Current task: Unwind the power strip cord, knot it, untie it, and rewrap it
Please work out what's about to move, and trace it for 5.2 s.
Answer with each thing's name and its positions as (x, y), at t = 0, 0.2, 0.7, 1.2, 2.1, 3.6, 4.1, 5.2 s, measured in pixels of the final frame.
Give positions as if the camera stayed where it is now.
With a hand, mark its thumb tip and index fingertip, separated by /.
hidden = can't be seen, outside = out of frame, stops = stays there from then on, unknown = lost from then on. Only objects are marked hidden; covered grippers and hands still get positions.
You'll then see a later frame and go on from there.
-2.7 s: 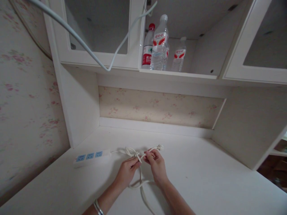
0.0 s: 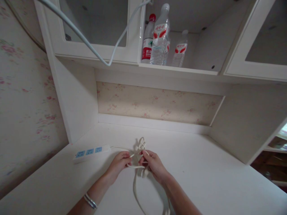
white power strip with cord: (138, 154) (138, 154) (140, 154) (139, 155) (142, 155) (143, 156) (143, 156) (141, 160)
left hand: (133, 159)/(132, 155) (133, 156)/(133, 156) (139, 160)/(136, 149) (138, 156)/(140, 149) (140, 160)/(144, 157) (123, 153)/(126, 150) (142, 164)/(142, 156) (139, 159)/(144, 153)
right hand: (144, 150)/(139, 157) (150, 147)/(143, 151) (151, 146)/(145, 152) (144, 154)/(140, 157) (139, 160)/(134, 160) (162, 143)/(160, 148) (154, 145)/(152, 149) (146, 151)/(148, 155)

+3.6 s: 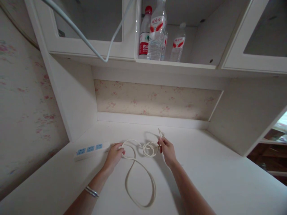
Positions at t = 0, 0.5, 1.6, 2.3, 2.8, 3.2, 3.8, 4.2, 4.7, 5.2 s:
white power strip with cord: (143, 152) (142, 152) (141, 156) (133, 155) (131, 152) (131, 153) (131, 156) (131, 156) (131, 152) (134, 156)
left hand: (122, 149)/(126, 146) (141, 159)/(142, 152) (138, 155)/(143, 149) (131, 150)/(135, 146) (127, 147)/(130, 143) (127, 148)/(131, 145) (132, 147)/(133, 145) (129, 145)/(128, 146) (127, 144)/(128, 144) (134, 149)/(135, 148)
right hand: (160, 138)/(158, 144) (153, 140)/(151, 144) (145, 147)/(147, 150) (147, 146)/(144, 142) (149, 144)/(144, 145) (148, 147)/(145, 146) (139, 155)/(136, 152) (142, 151)/(140, 149) (145, 152)/(145, 148) (140, 153)/(137, 151)

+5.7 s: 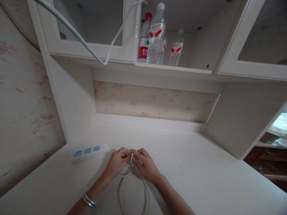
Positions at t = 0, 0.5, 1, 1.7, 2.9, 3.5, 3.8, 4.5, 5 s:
white power strip with cord: (131, 161) (133, 157) (134, 157) (134, 156) (137, 156) (135, 155) stops
left hand: (132, 154)/(130, 157) (122, 145)/(122, 147) (128, 151)/(128, 145) (128, 152)/(133, 147) (131, 159)/(136, 156) (132, 154)/(133, 155) (131, 153)/(132, 150) (128, 149)/(129, 149) (131, 153)/(131, 153)
right hand: (135, 159)/(132, 150) (148, 148)/(145, 146) (153, 144)/(153, 143) (153, 144)/(154, 140) (149, 145)/(148, 148) (146, 146)/(144, 150) (138, 155)/(137, 153) (137, 155)/(135, 152) (135, 155)/(133, 157)

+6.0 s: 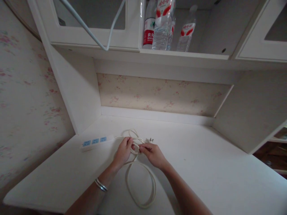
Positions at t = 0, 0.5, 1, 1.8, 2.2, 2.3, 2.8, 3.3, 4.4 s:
white power strip with cord: (135, 149) (139, 149) (138, 150) (135, 152) (135, 154) (135, 155) (136, 156) (136, 157) (138, 147)
left hand: (132, 139)/(134, 143) (137, 142)/(138, 147) (132, 139)/(133, 141) (131, 137)/(131, 140) (130, 138)/(130, 143) (130, 139)/(130, 143) (132, 141)/(133, 145) (136, 143)/(138, 146) (127, 137)/(128, 140)
right hand: (141, 148)/(138, 152) (146, 144)/(144, 141) (146, 143)/(143, 143) (158, 137)/(150, 138) (161, 136)/(154, 139) (158, 139)/(151, 141) (153, 148)/(147, 150) (152, 147)/(146, 149) (180, 130)/(179, 132)

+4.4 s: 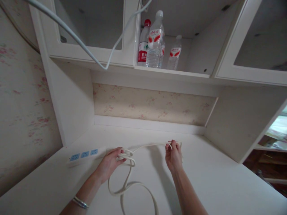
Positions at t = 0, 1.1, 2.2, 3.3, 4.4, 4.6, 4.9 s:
white power strip with cord: (131, 160) (127, 168) (132, 169) (135, 162) stops
left hand: (120, 150)/(121, 152) (125, 156)/(122, 149) (131, 158)/(134, 156) (128, 155)/(129, 160) (124, 154)/(126, 156) (118, 151)/(121, 146) (122, 152)/(119, 155)
right hand: (173, 141)/(173, 142) (149, 151)/(150, 148) (139, 157)/(135, 157) (149, 155)/(150, 151) (155, 153)/(151, 154) (155, 156)/(149, 158) (154, 156)/(148, 158)

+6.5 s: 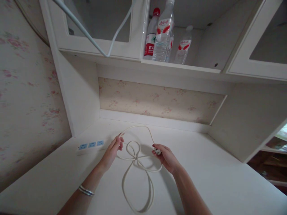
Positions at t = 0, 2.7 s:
white power strip with cord: (135, 158) (156, 142)
right hand: (156, 144)/(153, 145) (204, 159)/(202, 154)

